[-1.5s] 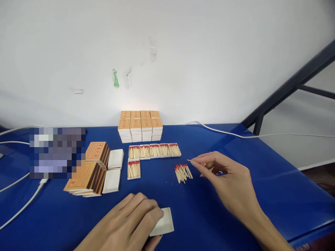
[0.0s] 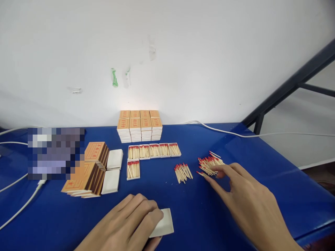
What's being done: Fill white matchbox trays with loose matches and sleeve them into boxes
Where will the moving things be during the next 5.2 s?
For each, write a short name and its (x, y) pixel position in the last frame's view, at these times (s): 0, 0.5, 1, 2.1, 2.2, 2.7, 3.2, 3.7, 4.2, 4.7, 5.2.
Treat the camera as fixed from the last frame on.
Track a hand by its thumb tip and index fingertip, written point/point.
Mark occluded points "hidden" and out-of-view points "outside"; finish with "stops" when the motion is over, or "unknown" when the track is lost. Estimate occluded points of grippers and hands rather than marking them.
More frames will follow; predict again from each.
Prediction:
red-tipped match: (202, 175) (201, 176) (189, 167) hidden hidden hidden hidden hidden hidden hidden hidden
red-tipped match: hidden hidden hidden (204, 173) (204, 173) (204, 174) (187, 168) hidden hidden hidden hidden
right hand: (207, 174)/(213, 174) (206, 174)/(209, 182) (189, 164)/(192, 172) (208, 170)/(209, 176) (209, 171)/(210, 178) (208, 174)/(208, 180) (191, 165)/(191, 173) (207, 166)/(208, 172) (207, 170)/(211, 176) (214, 173)/(217, 180) (214, 173)/(217, 183)

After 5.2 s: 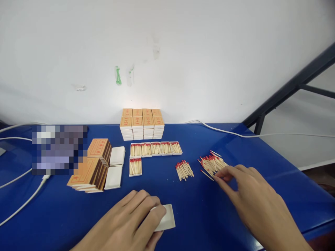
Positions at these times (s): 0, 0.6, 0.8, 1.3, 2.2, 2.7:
red-tipped match: (207, 175) (207, 174) (204, 174) (187, 167) hidden hidden
red-tipped match: hidden hidden hidden hidden (205, 169) (187, 166)
right hand: (215, 171)/(218, 181) (210, 170)/(211, 179) (207, 172)/(209, 180) (189, 165)/(190, 173) (209, 169)/(209, 174) (191, 164)/(192, 172)

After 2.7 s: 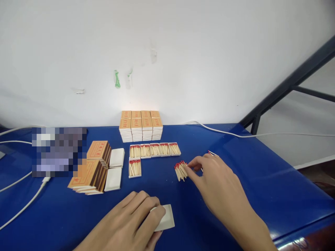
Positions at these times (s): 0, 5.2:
right hand: (189, 164)/(190, 172) (209, 166)/(208, 170)

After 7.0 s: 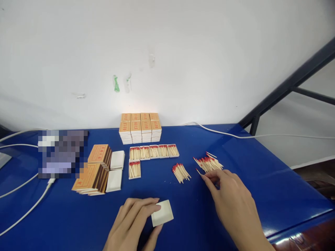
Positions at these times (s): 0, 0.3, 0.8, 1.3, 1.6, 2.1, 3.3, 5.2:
white matchbox tray: (162, 213) (162, 213) (162, 213) (162, 213) (162, 213) (164, 208) (161, 206) (160, 207)
bunch of red-tipped matches: (181, 173) (181, 173) (181, 173) (179, 174) (178, 173) (180, 174) (162, 207) (160, 208)
red-tipped match: (200, 174) (200, 173) (184, 170) hidden hidden hidden hidden hidden
left hand: (156, 220)/(159, 207) (156, 222)/(159, 207) (154, 220)/(159, 207) (155, 221)/(160, 207) (154, 221)/(160, 208) (157, 216)/(164, 200) (154, 213)/(152, 187) unknown
right hand: (205, 171)/(206, 181) (205, 172)/(205, 179) (184, 167)/(188, 174) (175, 171)/(181, 172) (176, 173)/(176, 177) (178, 172)/(180, 178) (166, 209)/(160, 209) (168, 211)/(168, 212)

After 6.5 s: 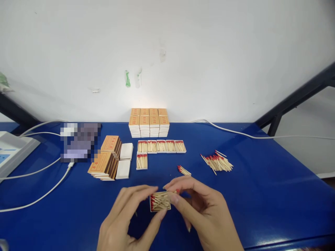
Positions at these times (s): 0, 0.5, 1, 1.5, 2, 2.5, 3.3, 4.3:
white matchbox tray: (160, 202) (159, 203) (158, 202) (159, 204) (160, 210) (158, 196) (161, 191) (165, 200)
bunch of red-tipped matches: (160, 202) (159, 203) (158, 202) (159, 204) (160, 217) (162, 203) (161, 191) (166, 200)
small bunch of red-tipped matches: (184, 171) (184, 171) (184, 171) (183, 171) (180, 180) (177, 189) (178, 187) hidden
right hand: (169, 193)/(167, 195) (165, 199)/(154, 193) (193, 177)/(190, 170) (186, 170)/(187, 173) (184, 179)/(185, 183) (181, 188)/(183, 194) (182, 187)/(183, 192) (175, 196)/(170, 196)

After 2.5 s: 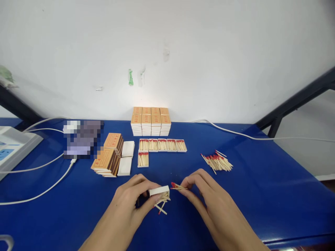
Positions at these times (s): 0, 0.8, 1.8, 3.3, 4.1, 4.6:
white matchbox tray: (159, 192) (162, 188) (166, 197) (170, 200) (169, 203) (169, 198)
bunch of red-tipped matches: (162, 199) (162, 188) (167, 197) (170, 200) (169, 203) (169, 198)
left hand: (165, 192)/(167, 191) (160, 193)/(164, 182) (158, 209)/(167, 188) (160, 209)/(165, 182) (161, 210)/(165, 183) (155, 210)/(155, 182)
right hand: (182, 185)/(183, 191) (183, 185)/(183, 190) (175, 193)/(170, 194) (181, 195)/(176, 193) (176, 208)/(170, 190) (172, 205)/(168, 188)

